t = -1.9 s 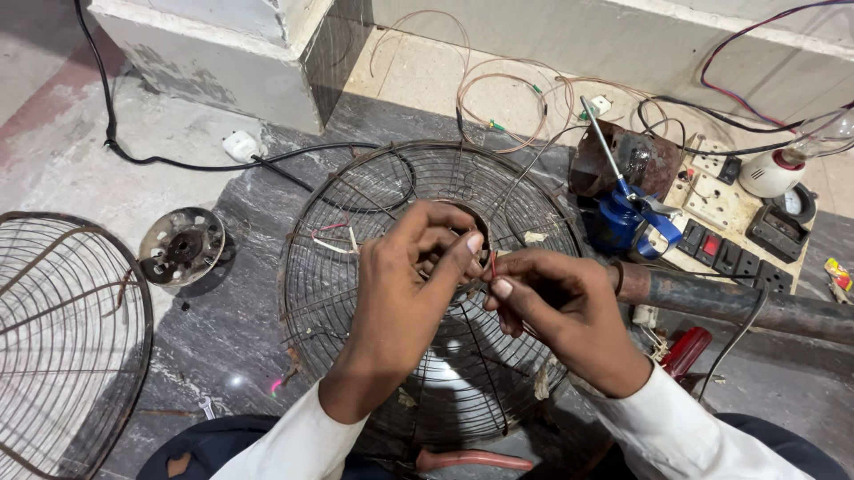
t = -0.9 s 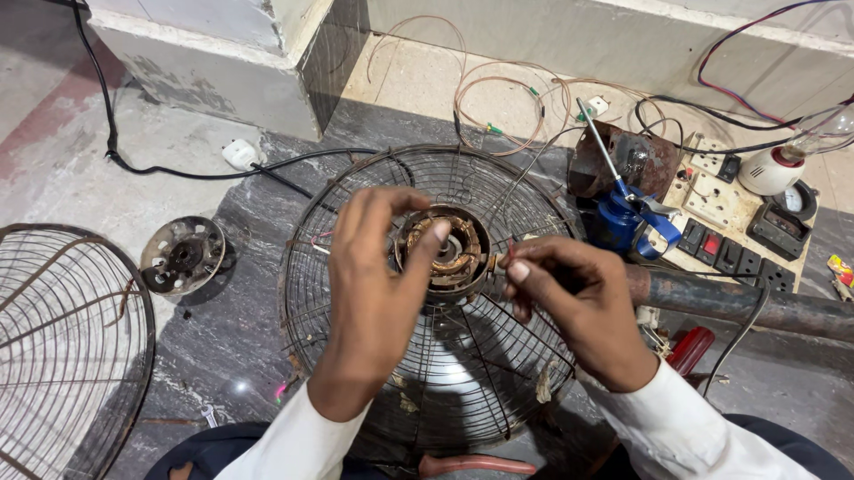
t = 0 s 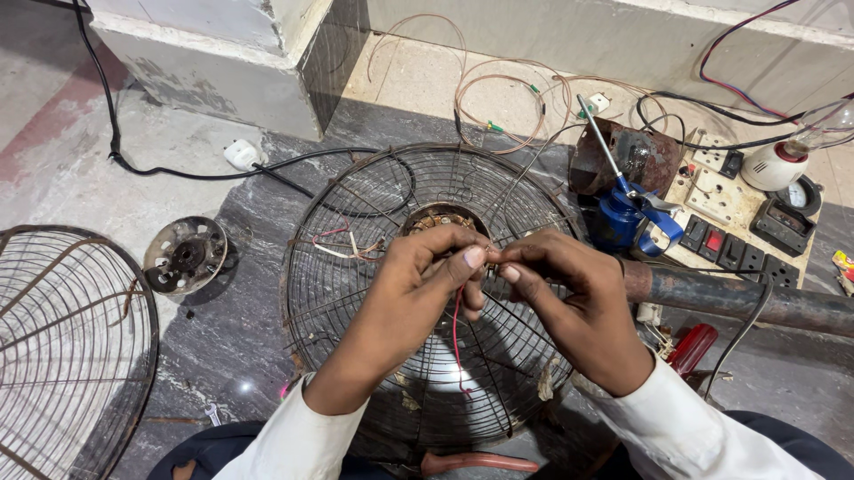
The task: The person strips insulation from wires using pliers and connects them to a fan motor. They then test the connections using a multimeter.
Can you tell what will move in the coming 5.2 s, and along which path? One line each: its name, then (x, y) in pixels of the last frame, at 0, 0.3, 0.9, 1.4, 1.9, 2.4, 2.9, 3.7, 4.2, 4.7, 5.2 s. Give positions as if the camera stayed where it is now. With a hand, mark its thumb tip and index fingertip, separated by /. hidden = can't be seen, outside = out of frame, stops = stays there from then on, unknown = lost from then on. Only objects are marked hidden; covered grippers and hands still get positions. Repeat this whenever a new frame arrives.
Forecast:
short red wire: (456, 327) (476, 279) (477, 277) (466, 281) (462, 274) (446, 259) (480, 346) (470, 367) (422, 317) (333, 264) (213, 267)
left hand: (478, 250)/(492, 258) (480, 258)/(490, 255) (489, 274)/(486, 277) (489, 288)/(489, 281) (475, 279)/(473, 275) (462, 257)/(477, 254) (484, 258)/(506, 257) (491, 262)/(506, 267) (391, 204)/(404, 208) (256, 165)/(280, 164) (105, 155)/(136, 170)
right hand: (510, 272)/(506, 255) (526, 267)/(521, 260) (527, 266)/(532, 256) (535, 254)/(531, 252) (584, 248)/(596, 282) (606, 255)/(589, 268) (529, 254)/(530, 242) (546, 245)/(554, 269) (652, 200)/(659, 230) (702, 217)/(719, 216) (742, 239)/(759, 226)

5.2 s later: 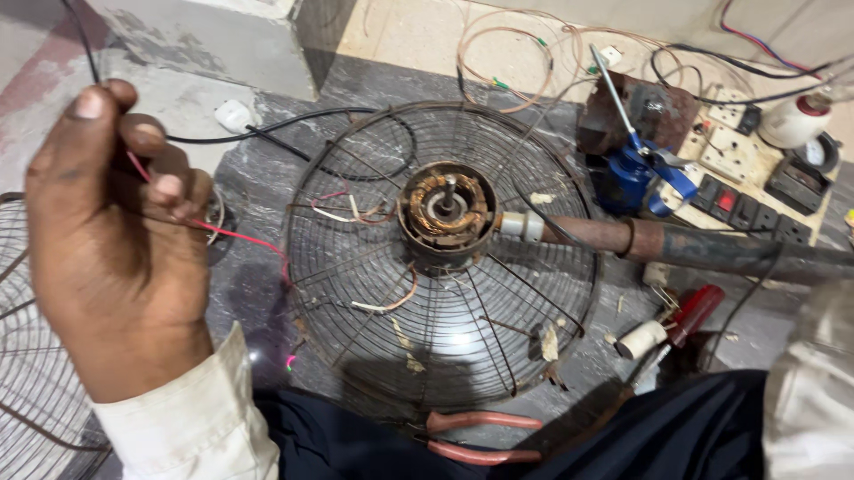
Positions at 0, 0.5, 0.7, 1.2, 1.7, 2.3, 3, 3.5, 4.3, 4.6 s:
short red wire: (213, 228) (372, 273) (411, 296) (502, 363) (490, 353) (484, 355) (463, 364) (502, 328) (467, 291) (471, 269)
yellow and red handled wire stripper: hidden hidden hidden outside outside outside hidden hidden (514, 296) (515, 288)
left hand: (89, 103)/(124, 121) (371, 162)/(387, 152) (427, 184)/(435, 179) (535, 277)/(531, 267) (511, 303)/(504, 296) (500, 299)/(487, 290) (463, 287)/(463, 279) (452, 244)/(471, 229) (501, 229)/(500, 232) (480, 211)/(485, 213)
right hand: (763, 202)/(781, 189) (826, 315)/(836, 297) (827, 412)/(844, 388) (722, 441)/(764, 409) (598, 443)/(628, 399) outside outside (733, 453)/outside (492, 353)/(471, 301) (505, 370)/(462, 317)

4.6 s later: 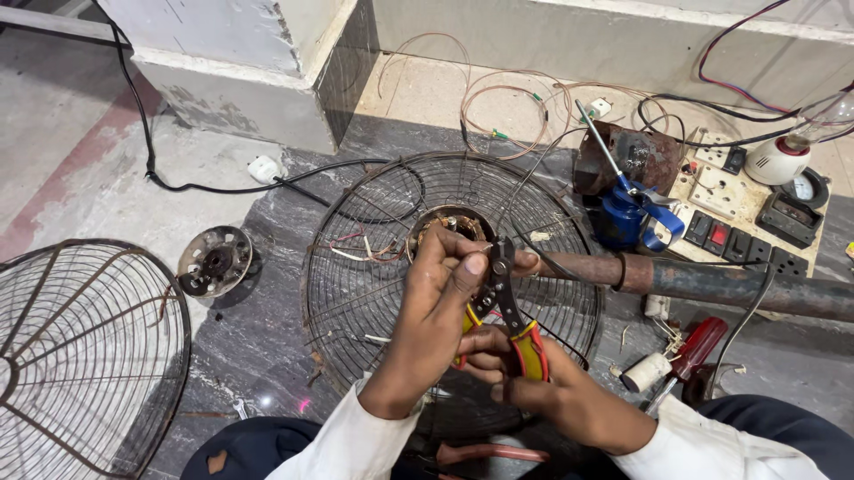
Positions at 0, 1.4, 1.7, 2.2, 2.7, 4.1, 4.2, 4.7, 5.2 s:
short red wire: (470, 300) (475, 286) (447, 276) (467, 285) (490, 304) (497, 308) (500, 305) (489, 307) (502, 302)
yellow and red handled wire stripper: (504, 315) (519, 357) (519, 348) (536, 320) (546, 335) (557, 328) (557, 328) (562, 324) (553, 319)
left hand: (475, 251)/(480, 253) (469, 269)/(469, 270) (444, 249)/(441, 248) (475, 262)/(480, 261) (510, 294)/(511, 285) (526, 301)/(515, 295) (530, 302)/(516, 293) (530, 304)/(495, 312) (504, 278)/(521, 285)
right hand: (505, 395)/(466, 347) (511, 398)/(500, 366) (539, 389)/(533, 364) (551, 357)/(530, 327) (536, 358)/(517, 284) (536, 340)/(555, 313) (530, 338)/(557, 318) (539, 355)/(521, 294) (547, 346)/(524, 283)

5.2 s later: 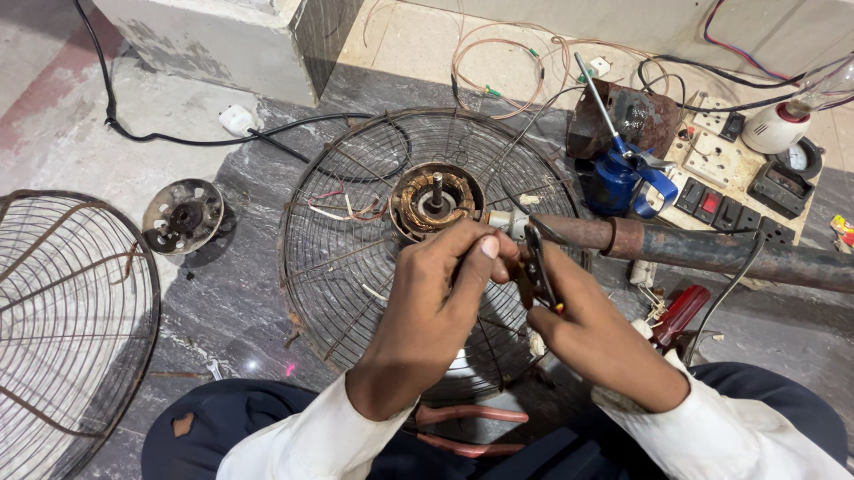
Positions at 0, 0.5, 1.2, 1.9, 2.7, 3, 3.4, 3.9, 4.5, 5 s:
short red wire: (491, 267) (328, 324) (469, 316) (439, 188) (444, 184) stops
yellow and red handled wire stripper: (544, 287) (576, 320) (579, 343) stops
left hand: (495, 241)/(513, 249) (463, 223)/(484, 208) (473, 296)/(477, 302) (430, 165)/(436, 173) (435, 189)/(438, 193) (434, 188)/(435, 189) (443, 189)/(444, 192) (441, 190)/(442, 194) stops
right hand: (535, 314)/(515, 249) (581, 336)/(590, 318) (495, 273)/(478, 262) (489, 174)/(491, 177) (476, 234)/(478, 219) (478, 237)/(492, 224) (469, 231)/(481, 225) (475, 235)/(486, 227) (495, 233)/(492, 219) (474, 217)/(483, 208)

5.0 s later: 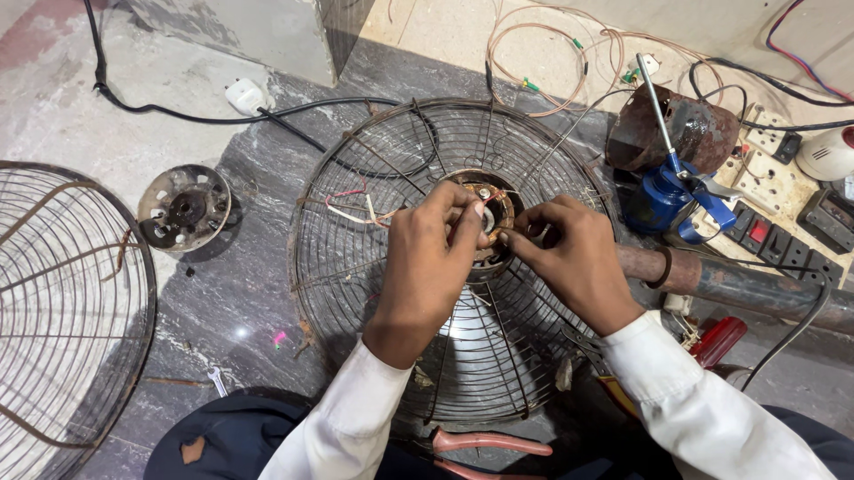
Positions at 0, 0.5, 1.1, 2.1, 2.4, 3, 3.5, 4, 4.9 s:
short red wire: (488, 199) (491, 198) (481, 197) (458, 175) stops
left hand: (479, 207)/(479, 209) (480, 206)/(481, 207) (472, 202)/(473, 201) (450, 187)/(452, 188) stops
right hand: (512, 236)/(522, 225) (511, 220)/(514, 219) (512, 216)/(511, 235) (508, 276)/(510, 263) (504, 252)/(510, 240) (499, 255)/(514, 247) (506, 251)/(513, 245) (513, 257)/(519, 251) (513, 260)/(531, 253)

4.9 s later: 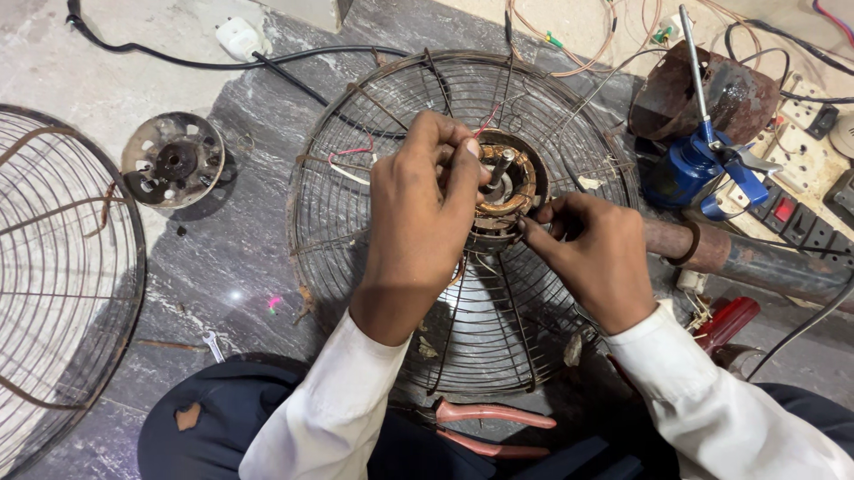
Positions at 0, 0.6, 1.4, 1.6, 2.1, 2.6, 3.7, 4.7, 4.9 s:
right hand: (529, 227)/(548, 220) (530, 227)/(542, 217) (537, 218)/(538, 210) (520, 222)/(534, 216) (522, 218)/(534, 208) (538, 214)/(543, 200) (527, 226)/(534, 207) (528, 238)/(535, 210) (533, 249)/(524, 218)

